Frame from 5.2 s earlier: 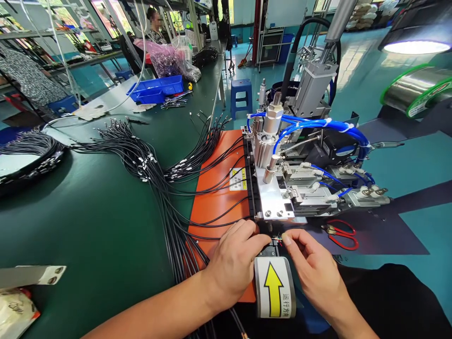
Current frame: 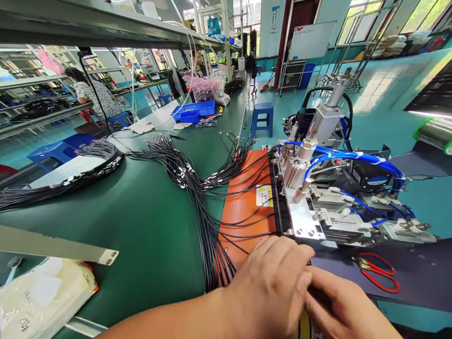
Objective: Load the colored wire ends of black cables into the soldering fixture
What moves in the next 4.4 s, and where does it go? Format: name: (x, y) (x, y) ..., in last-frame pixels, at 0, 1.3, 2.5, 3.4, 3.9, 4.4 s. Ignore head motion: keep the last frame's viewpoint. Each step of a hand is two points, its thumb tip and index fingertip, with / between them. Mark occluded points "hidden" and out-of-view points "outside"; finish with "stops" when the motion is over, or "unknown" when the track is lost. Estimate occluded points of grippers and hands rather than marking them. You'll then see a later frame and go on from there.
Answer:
black cable with colored wire ends: hidden (315, 274) (307, 263) (307, 260) (305, 259) (308, 266)
left hand: (308, 284)/(315, 268) (307, 275)/(313, 274) (303, 269)/(299, 275) (301, 264)/(301, 272) (299, 261)/(298, 273) (306, 275)/(303, 278)

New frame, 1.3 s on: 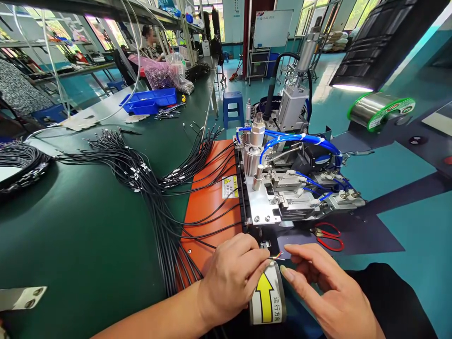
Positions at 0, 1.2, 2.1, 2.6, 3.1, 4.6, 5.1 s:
black cable with colored wire ends: (274, 258) (267, 248) (267, 246) (265, 246) (269, 251) (271, 255) (272, 257)
left hand: (267, 261)/(272, 258) (263, 255)/(262, 262) (261, 252)/(263, 259) (259, 249)/(261, 260) (266, 261)/(265, 263) (268, 264)/(262, 272) (267, 267)/(262, 276)
right hand: (288, 270)/(284, 251) (275, 254)/(269, 248) (273, 251)/(266, 248) (271, 259)/(265, 250) (273, 258)/(272, 258) (276, 257)/(271, 258) (277, 257)/(276, 264)

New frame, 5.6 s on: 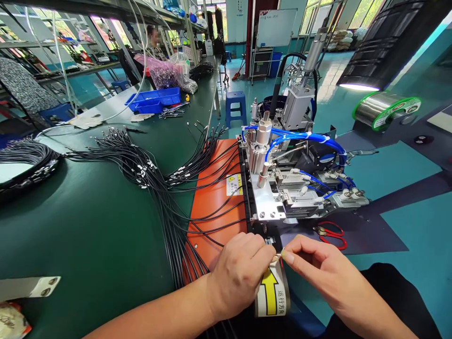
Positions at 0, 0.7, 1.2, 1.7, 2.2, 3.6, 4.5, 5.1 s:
black cable with colored wire ends: (278, 254) (278, 251) (278, 253) (275, 250) (279, 254) (278, 255) (272, 242) (270, 240)
left hand: (272, 261)/(270, 265) (271, 256)/(270, 261) (272, 256)/(269, 261) (274, 264)/(271, 268) (273, 258)/(273, 259) (272, 259)/(270, 265) (257, 246)/(271, 245) (254, 246)/(267, 246)
right hand: (283, 253)/(285, 268) (296, 252)/(287, 245) (289, 258)/(285, 250) (279, 245)/(284, 260) (292, 246)/(292, 269) (283, 262)/(276, 255) (279, 237)/(275, 247) (277, 237)/(270, 240)

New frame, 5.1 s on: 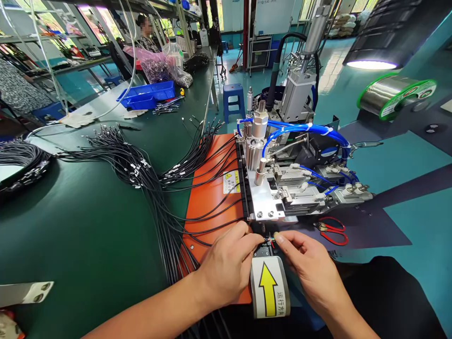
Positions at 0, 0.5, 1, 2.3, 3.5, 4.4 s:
right hand: (276, 236)/(269, 238) (276, 236)/(270, 237) (276, 235)/(270, 237) (274, 244)/(274, 249) (282, 245)/(275, 237) (275, 234)/(276, 247)

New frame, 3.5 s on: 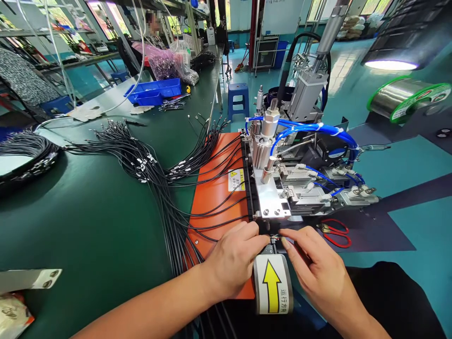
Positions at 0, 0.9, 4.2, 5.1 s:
left hand: (264, 246)/(273, 244) (260, 247)/(270, 244) (300, 305)/(303, 275) (272, 251)/(269, 255)
right hand: (287, 243)/(279, 235) (279, 232)/(279, 245) (261, 280)/(261, 279) (303, 255)/(301, 244)

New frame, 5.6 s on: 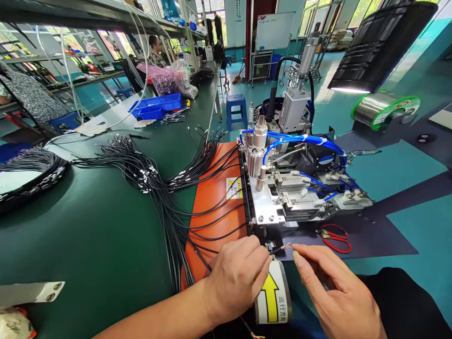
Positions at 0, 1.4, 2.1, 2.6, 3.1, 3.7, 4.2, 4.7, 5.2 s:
left hand: (267, 257)/(263, 269) (266, 257)/(271, 260) (264, 255)/(266, 263) (266, 257)/(264, 268) (264, 255)/(262, 266) (266, 256)/(264, 267) (268, 260)/(267, 268) (270, 263)/(271, 265) (269, 263)/(267, 273)
right hand: (298, 260)/(292, 251) (284, 237)/(276, 242) (288, 246)/(281, 244) (285, 246)/(280, 243) (285, 258)/(283, 249) (285, 259)/(284, 253) (285, 251)/(282, 260) (284, 257)/(283, 267) (281, 266)/(277, 269)

